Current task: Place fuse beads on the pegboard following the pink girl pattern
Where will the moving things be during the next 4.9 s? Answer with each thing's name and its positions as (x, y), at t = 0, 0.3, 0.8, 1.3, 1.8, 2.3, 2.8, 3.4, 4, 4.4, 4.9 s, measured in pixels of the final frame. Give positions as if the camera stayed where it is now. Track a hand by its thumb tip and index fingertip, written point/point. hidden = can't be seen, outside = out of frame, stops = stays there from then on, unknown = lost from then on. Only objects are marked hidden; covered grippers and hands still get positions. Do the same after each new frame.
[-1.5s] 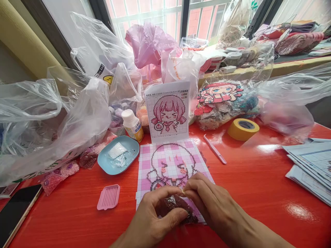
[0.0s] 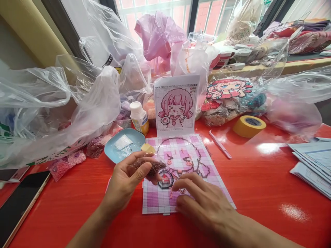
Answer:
small clear bag of brown beads with yellow tape: (152, 165) (154, 168) (153, 170) (177, 211) (181, 217) (178, 219) (177, 216) (181, 214) (183, 220) (181, 219) (180, 220)
left hand: (151, 163)/(154, 157) (155, 164)/(157, 159) (159, 170)/(161, 166) (188, 208)/(186, 200) (188, 212)/(189, 212) (190, 213)/(190, 219) (190, 219)/(185, 222) (188, 211)/(185, 197) (186, 211)/(191, 212) (185, 206)/(187, 220) (187, 209)/(188, 221)
right hand: (182, 201)/(180, 209) (184, 200)/(182, 207) (194, 183)/(192, 186) (188, 192)/(184, 196) (186, 198)/(186, 204) (186, 201)/(187, 206) (187, 218)/(190, 210) (186, 214)/(192, 206) (188, 203)/(195, 198) (186, 211)/(189, 207) (186, 213)/(185, 213)

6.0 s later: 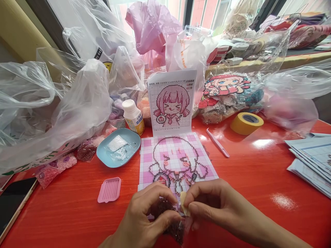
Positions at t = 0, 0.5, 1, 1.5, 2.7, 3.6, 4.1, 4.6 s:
small clear bag of brown beads with yellow tape: (173, 219) (171, 218) (167, 219) (166, 219) (168, 221) (180, 244) outside outside
left hand: (179, 212)/(179, 208) (181, 221)/(176, 196) (175, 217)/(172, 191) (174, 220)/(173, 194) (181, 216)/(179, 210) (180, 234)/(183, 231) unknown
right hand: (186, 208)/(184, 213) (184, 211)/(186, 213) (181, 210)/(180, 210) (181, 212)/(178, 209) (176, 222)/(179, 217) (186, 226)/(183, 232) (182, 239)/(185, 239) (180, 221)/(184, 227)

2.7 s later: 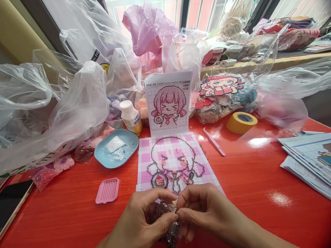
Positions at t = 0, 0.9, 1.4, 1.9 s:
small clear bag of brown beads with yellow tape: (165, 220) (178, 242) outside (176, 246)
left hand: (178, 214)/(177, 209) (178, 232)/(181, 230) unknown
right hand: (173, 219)/(177, 215) (183, 224)/(180, 230) (180, 237)/(182, 237) (178, 220)/(181, 225)

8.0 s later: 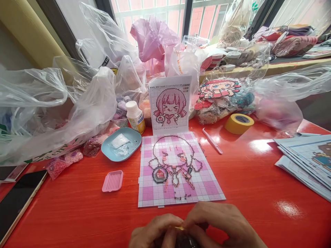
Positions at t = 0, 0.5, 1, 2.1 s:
small clear bag of brown beads with yellow tape: (184, 239) (178, 235) (172, 231) hidden

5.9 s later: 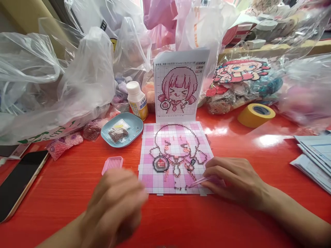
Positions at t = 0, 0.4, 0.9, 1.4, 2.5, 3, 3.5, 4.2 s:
pink tweezers: (204, 180) (198, 174) (178, 166) (183, 161) (177, 168) (178, 168) (178, 167) (186, 177)
left hand: (136, 185)/(147, 185) (157, 199)/(161, 196) (153, 180)/(158, 184) (152, 189)/(155, 189) (158, 197)/(160, 189) (158, 197)/(161, 189) (161, 199)/(161, 189) (158, 206)/(159, 192)
right hand: (204, 179)/(208, 178) (197, 173)/(203, 172) (177, 166)/(183, 166) (183, 160)/(188, 162) (177, 167)/(181, 167) (177, 166)/(181, 167) (177, 167)/(181, 166) (185, 176)/(190, 176)

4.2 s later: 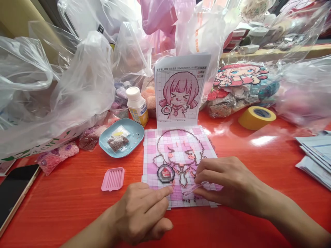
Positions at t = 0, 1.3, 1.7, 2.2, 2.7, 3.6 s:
pink tweezers: (195, 188) (195, 183) (195, 185) (195, 185) (195, 185) (192, 181)
left hand: (172, 230)/(168, 209) (172, 229)/(169, 210) (171, 228)/(168, 210) (172, 229)/(168, 211) (173, 223)/(168, 209) (173, 232)/(169, 211)
right hand: (195, 187)/(200, 187) (194, 182)/(199, 182) (193, 185)/(199, 183) (193, 185)/(199, 183) (191, 187)/(199, 185) (191, 180)/(197, 179)

